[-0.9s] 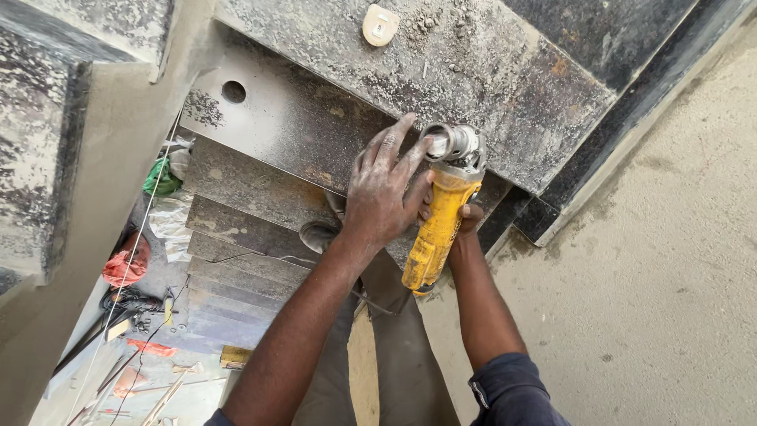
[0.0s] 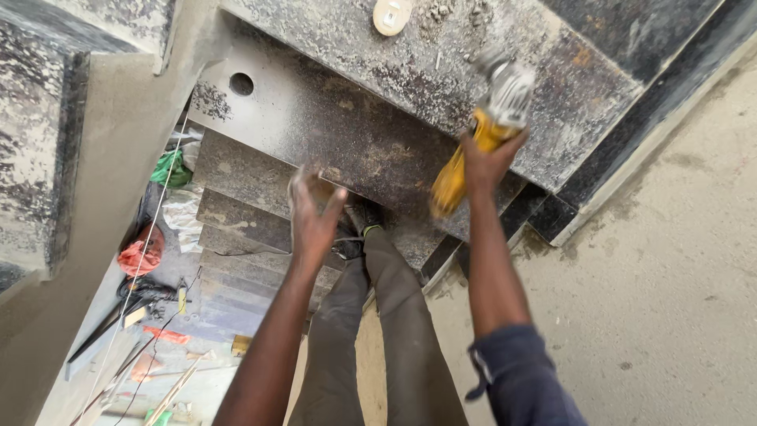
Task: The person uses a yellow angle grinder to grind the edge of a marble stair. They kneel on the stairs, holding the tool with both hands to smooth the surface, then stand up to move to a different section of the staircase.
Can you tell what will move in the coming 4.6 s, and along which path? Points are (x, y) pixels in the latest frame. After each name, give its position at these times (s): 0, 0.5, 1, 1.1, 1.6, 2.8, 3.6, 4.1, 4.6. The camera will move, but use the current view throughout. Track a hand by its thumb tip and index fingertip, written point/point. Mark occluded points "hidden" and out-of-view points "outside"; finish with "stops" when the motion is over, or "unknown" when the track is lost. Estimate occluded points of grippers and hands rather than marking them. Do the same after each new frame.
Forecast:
yellow angle grinder with core bit: (483, 140) (497, 101) (500, 100) (493, 103) (466, 153) (489, 136) (483, 153) (431, 223) (409, 247)
left hand: (345, 188)/(300, 164) (321, 233)/(297, 218) (328, 243)/(305, 228) (329, 242)/(307, 229) (368, 219)/(345, 190) (306, 203)/(294, 191) (330, 215)/(319, 199) (364, 191)/(363, 172) (362, 204)/(355, 197)
right hand: (461, 129)/(526, 119) (482, 96)/(541, 73) (475, 104)/(537, 80) (473, 102)/(536, 77) (469, 149)/(463, 124) (472, 133)/(530, 122) (462, 150)/(514, 134) (446, 229)/(417, 204) (424, 256)/(396, 231)

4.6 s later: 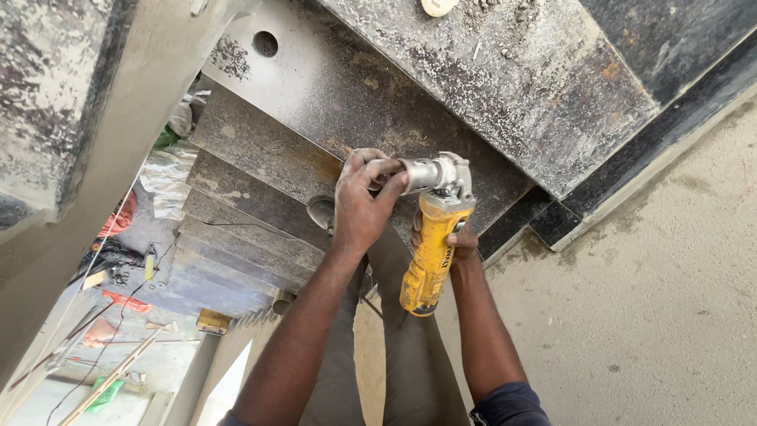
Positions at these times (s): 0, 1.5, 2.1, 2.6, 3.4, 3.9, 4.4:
yellow angle grinder with core bit: (439, 227) (487, 147) (421, 56) (436, 87) (439, 118) (431, 114) (432, 121)
left hand: (402, 174)/(395, 166) (315, 208)/(309, 194) (362, 80)/(365, 69) (344, 64)/(356, 38) (369, 72)/(378, 70) (359, 66)/(369, 65) (366, 73)/(371, 63)
right hand: (451, 239)/(423, 210) (463, 140)/(526, 133) (398, 71)/(438, 15) (415, 95)/(444, 43) (437, 117)/(433, 92) (420, 122)/(445, 64) (428, 117)/(427, 93)

